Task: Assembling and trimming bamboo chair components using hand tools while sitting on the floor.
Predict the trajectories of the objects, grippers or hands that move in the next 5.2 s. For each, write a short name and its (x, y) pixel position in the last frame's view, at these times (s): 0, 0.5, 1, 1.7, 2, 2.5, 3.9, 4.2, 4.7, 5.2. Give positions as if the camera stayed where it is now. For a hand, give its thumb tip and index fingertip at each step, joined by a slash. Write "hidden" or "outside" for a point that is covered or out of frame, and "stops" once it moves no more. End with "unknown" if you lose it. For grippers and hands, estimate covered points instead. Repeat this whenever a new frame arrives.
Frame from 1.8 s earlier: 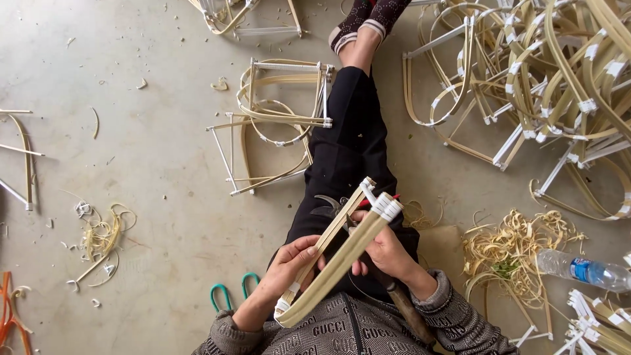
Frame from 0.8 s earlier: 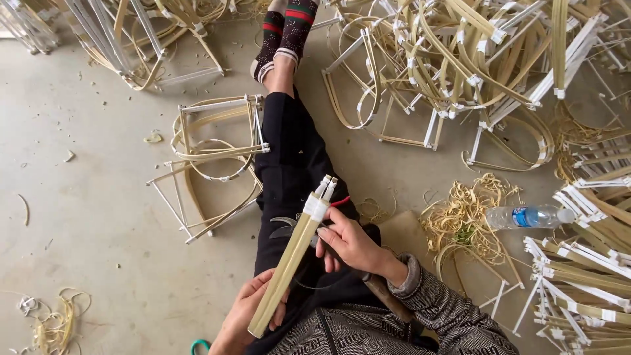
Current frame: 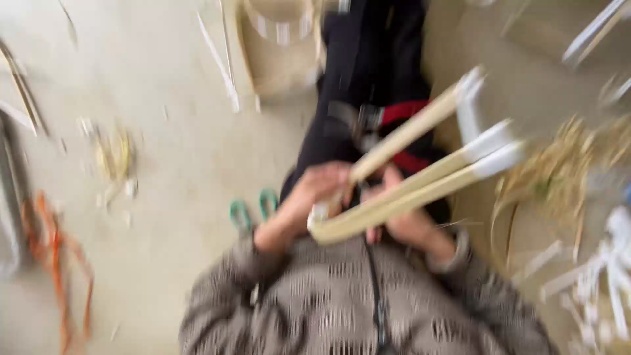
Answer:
U-shaped bamboo frame with white crossbar: (414, 168) (410, 190) (435, 197) (403, 243) (397, 236) (430, 258) (370, 284) (345, 291) (352, 249) (342, 196)
knife with wooden handle: (394, 232) (391, 236) (373, 227) (372, 247) (382, 242) (375, 247) (391, 246) (399, 244) (399, 219) (387, 192)
left hand: (344, 182)/(357, 183) (341, 200)/(356, 195) (343, 199)/(359, 195) (326, 231)/(341, 224) (321, 236)/(335, 233) (343, 223)/(358, 215) (328, 238)/(344, 232) (313, 247)/(330, 239) (313, 229)/(330, 225) (315, 213)/(330, 209)
right hand: (371, 203)/(367, 175) (367, 213)/(363, 191) (359, 220)/(359, 193) (359, 228)/(353, 209) (366, 221)/(358, 206) (361, 233)/(359, 202) (366, 231)/(362, 217) (376, 220)/(368, 210) (368, 217)/(373, 200) (369, 199)/(370, 175)

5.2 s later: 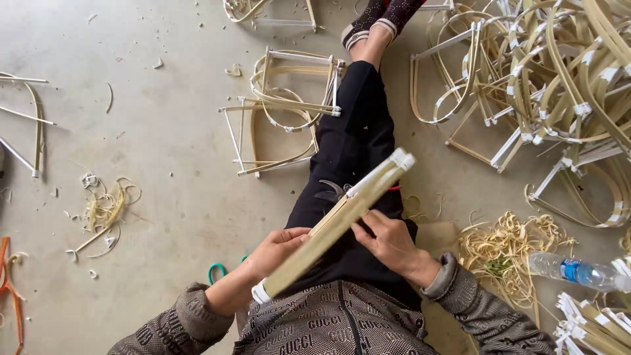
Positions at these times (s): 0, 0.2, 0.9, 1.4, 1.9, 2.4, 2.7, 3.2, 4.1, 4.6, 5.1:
U-shaped bamboo frame with white crossbar: (333, 225) (291, 194) (321, 133) (369, 163) (367, 174) (461, 32) outside outside hidden hidden hidden
U-shaped bamboo frame with white crossbar: (301, 94) (301, 94) (301, 94) (301, 94) (301, 94) (301, 94) (301, 94) (313, 72) (291, 97) (297, 222) (317, 256)
U-shaped bamboo frame with white crossbar: (296, 87) (296, 87) (296, 87) (296, 87) (296, 87) (296, 87) (296, 87) (302, 79) (299, 126) (294, 129) (294, 129)
knife with wooden handle: (370, 232) (380, 218) (415, 262) (367, 267) (368, 248) stops
red-handled pruning shears: (355, 195) (355, 195) (355, 195) (355, 195) (355, 195) (355, 195) (355, 195) (368, 184) (366, 192) (371, 188) (461, 169)
left hand: (307, 241)/(320, 239) (318, 233)/(333, 237) (295, 195)/(281, 165) (322, 226)/(312, 196) (308, 221)/(306, 191) (278, 143)/(273, 123) (307, 117)/(294, 88) (299, 96)/(296, 87) (219, 78)/(217, 54) (320, 185)/(330, 177) (339, 207)/(352, 204)
right hand: (356, 231)/(358, 209) (365, 217)/(362, 191) (402, 230)/(406, 207) (335, 255)/(335, 221) (381, 183)/(372, 169) (470, 95)/(458, 93) (402, 148)/(400, 137) (362, 184)/(364, 165) (357, 217)/(361, 170) (375, 201)/(376, 178) (417, 183)/(426, 164)

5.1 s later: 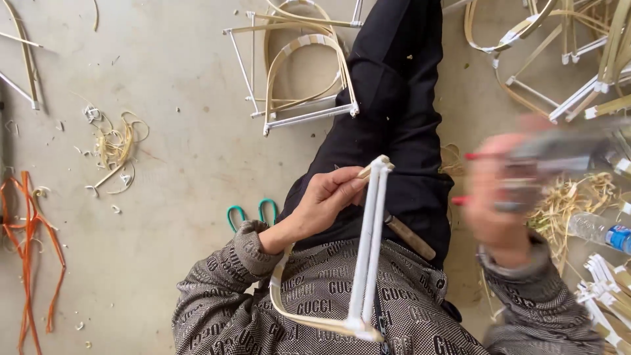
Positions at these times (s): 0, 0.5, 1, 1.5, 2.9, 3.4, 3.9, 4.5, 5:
U-shaped bamboo frame with white crossbar: (330, 256) (328, 258) (336, 263) (328, 248) (379, 168) (373, 174) (365, 216) (344, 279) (338, 270)
red-handled pruning shears: (542, 168) (436, 169) (421, 179) (455, 164) (470, 155) (448, 154) (420, 161) (537, 193) (501, 182)
left hand: (358, 182)/(374, 177) (359, 182)/(373, 178) (364, 183)/(376, 176) (356, 182)/(368, 174) (300, 121)/(310, 88) (336, 190)/(340, 122) (384, 146)/(392, 127) (382, 195)/(398, 185) (372, 190)/(387, 177)
right hand: (462, 161)/(482, 143) (428, 167)/(438, 132) (444, 164)/(464, 129) (432, 176)/(444, 130) (440, 164)/(429, 148) (410, 164)/(407, 145) (381, 186)/(381, 176) (450, 193)/(442, 175) (450, 171)/(467, 150)

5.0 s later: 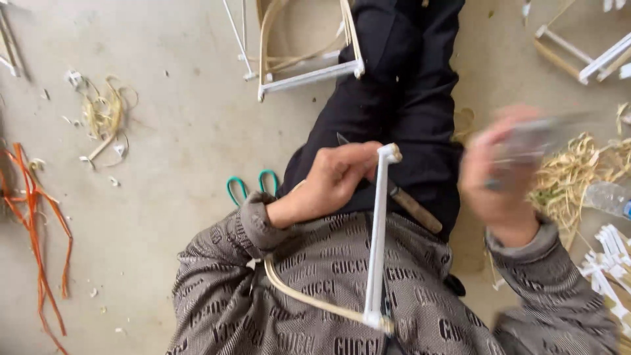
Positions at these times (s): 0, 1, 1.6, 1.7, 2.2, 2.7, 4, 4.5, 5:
U-shaped bamboo frame with white crossbar: (335, 247) (319, 233) (297, 266) (293, 196) (355, 95) (397, 121) (284, 83) (436, 136) (455, 186)
knife with wooden handle: (392, 189) (392, 189) (392, 189) (392, 189) (392, 189) (392, 189) (440, 181) (416, 217) (381, 213)
red-handled pruning shears: (518, 153) (405, 171) (405, 139) (408, 119) (410, 95) stops
left hand: (372, 163)/(388, 148) (371, 169)/(389, 150) (357, 173)/(376, 164) (330, 134)/(345, 117) (276, 101)/(259, 38) (378, 164)/(375, 60) (309, 136)/(324, 121) (341, 138)/(360, 129) (347, 144)/(368, 146)
right hand: (459, 141)/(480, 117) (400, 178)/(405, 137) (396, 142)/(409, 134) (394, 137)/(411, 119) (422, 108)/(407, 89) (411, 122)/(398, 106) (377, 177)/(374, 163) (379, 182)/(366, 157) (359, 193)/(361, 147)

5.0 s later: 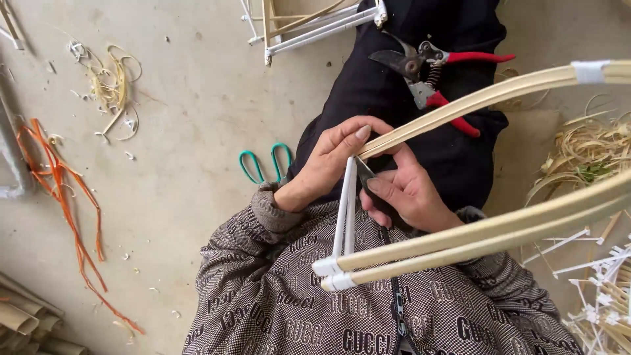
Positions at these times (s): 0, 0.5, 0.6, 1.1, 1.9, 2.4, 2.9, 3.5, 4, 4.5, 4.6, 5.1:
U-shaped bamboo frame with white crossbar: (483, 177) (479, 204) (486, 208) (473, 228) (437, 237) (382, 158) (367, 134) (364, 124) (336, 97) (338, 108) (325, 101) (299, 72)
knife with wooden handle: (399, 212) (412, 200) (383, 214) (384, 215) (391, 211) (452, 221) (397, 197) (441, 216) (546, 233) (506, 177) (507, 173) (599, 170)
left hand: (363, 128)/(387, 130) (344, 138)/(366, 141) (353, 137)/(375, 137) (336, 158)/(358, 161) (308, 178)/(331, 180) (338, 158)/(358, 147) (322, 134)/(328, 125) (326, 130)/(341, 121) (312, 108)/(321, 97) (336, 123)/(345, 114) (341, 125)/(357, 116) (345, 95)/(368, 78)
right hand: (375, 181)/(379, 130) (409, 169)/(408, 133) (382, 184)/(381, 136) (386, 183)/(380, 153) (407, 174)/(402, 147) (389, 156)/(380, 136) (365, 163)/(359, 143) (369, 186)/(374, 131) (417, 133)/(416, 79) (392, 122)/(401, 69) (398, 110)/(405, 59) (609, 92)/outside

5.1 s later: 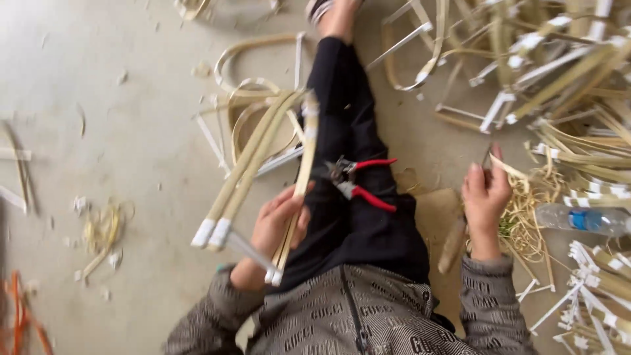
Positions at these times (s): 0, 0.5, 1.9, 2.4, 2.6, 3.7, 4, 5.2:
U-shaped bamboo frame with white crossbar: (261, 187) (238, 107) (317, 182) (350, 205) (344, 198) (365, 233) (354, 229) (322, 205)
knife with wooden handle: (465, 212) (383, 237) (388, 234) (393, 248) (382, 255) (411, 210) (375, 252) (399, 216)
left hand: (296, 197)/(311, 184) (210, 150)/(214, 133) (310, 202)/(327, 192) (314, 205)/(331, 199) (313, 204)/(327, 201) (307, 226)/(320, 222) (306, 225)/(320, 219) (288, 215)/(296, 210)
right hand: (468, 168)/(495, 145) (353, 199)/(353, 165) (368, 198)/(358, 188) (350, 192)/(341, 178) (336, 207)/(329, 184) (378, 183)/(375, 174) (334, 221)/(327, 199) (353, 172)/(345, 158)

